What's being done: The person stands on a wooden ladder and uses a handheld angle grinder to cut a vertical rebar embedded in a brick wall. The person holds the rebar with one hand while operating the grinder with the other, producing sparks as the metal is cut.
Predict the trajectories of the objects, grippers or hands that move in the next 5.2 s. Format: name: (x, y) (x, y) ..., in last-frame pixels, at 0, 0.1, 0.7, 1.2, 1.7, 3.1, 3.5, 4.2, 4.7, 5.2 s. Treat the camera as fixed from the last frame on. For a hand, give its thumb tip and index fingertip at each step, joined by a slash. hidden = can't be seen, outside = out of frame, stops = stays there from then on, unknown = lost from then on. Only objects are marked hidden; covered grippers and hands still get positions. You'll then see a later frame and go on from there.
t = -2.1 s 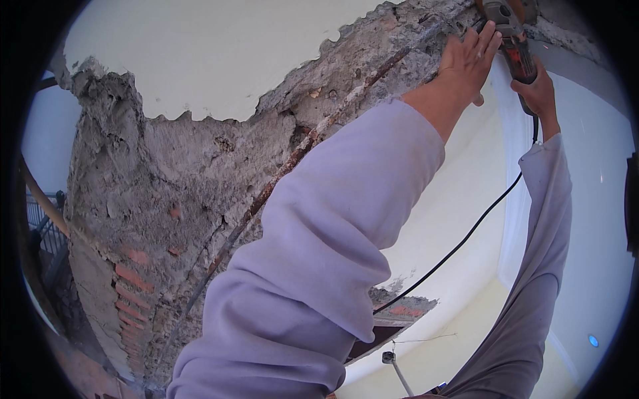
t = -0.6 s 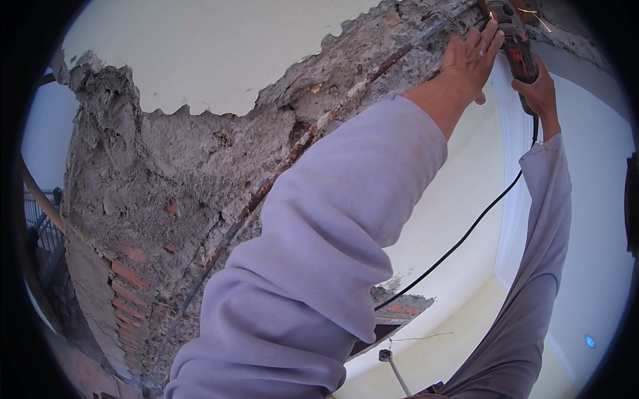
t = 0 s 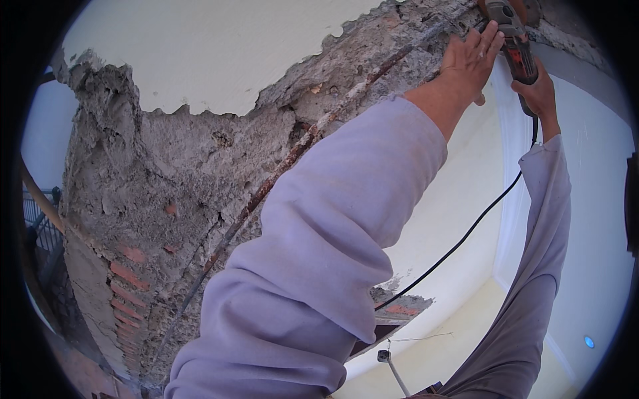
left hand: (479, 99)/(497, 35) (480, 99)/(497, 35) (479, 99)/(497, 36) (479, 97)/(498, 35) (479, 98)/(497, 34) (478, 97)/(497, 35) (477, 95)/(497, 34) (458, 85)/(489, 28) (465, 94)/(492, 31) (463, 90)/(492, 28)

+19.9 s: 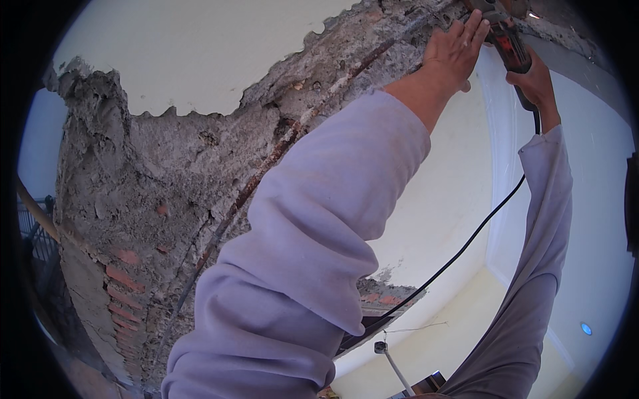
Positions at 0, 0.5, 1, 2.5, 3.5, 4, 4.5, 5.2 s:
corded angle grinder: (507, 41) (507, 40) (507, 41) (508, 40) (529, 68) (518, 64) stops
left hand: (465, 86)/(482, 24) (464, 84)/(482, 23) (464, 83)/(482, 23) (467, 83)/(483, 24) (499, 112)/(512, 61) (496, 111)/(507, 61) (488, 104)/(505, 61) (481, 106)/(502, 61)
right hand: (510, 74)/(514, 48) (511, 74)/(514, 48) (510, 74)/(513, 46) (509, 75)/(513, 47) (523, 98)/(529, 72) (513, 95)/(517, 69) (513, 93)/(516, 67) (512, 89)/(516, 63)

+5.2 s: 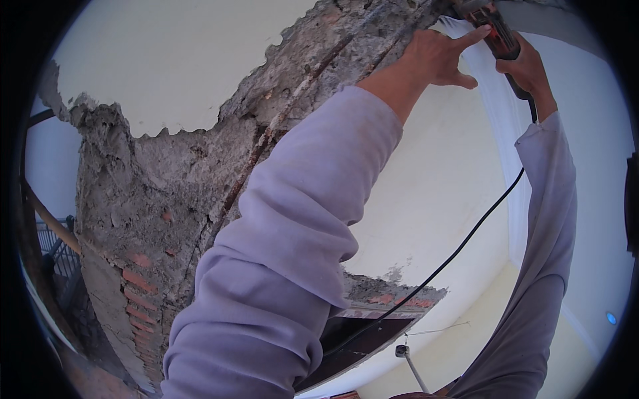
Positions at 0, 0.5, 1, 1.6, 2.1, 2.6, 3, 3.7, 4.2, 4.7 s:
corded angle grinder: (498, 33) (497, 32) (496, 32) (495, 31) (495, 30) (494, 30) (499, 32) (497, 47) (498, 41) (498, 36)
left hand: (470, 88)/(482, 36) (468, 86)/(481, 34) (467, 86)/(481, 32) (466, 85)/(479, 33) (466, 87)/(479, 32) (466, 86)/(478, 31) (466, 88)/(479, 28) (470, 85)/(484, 19) (467, 85)/(482, 20) (462, 87)/(479, 30)

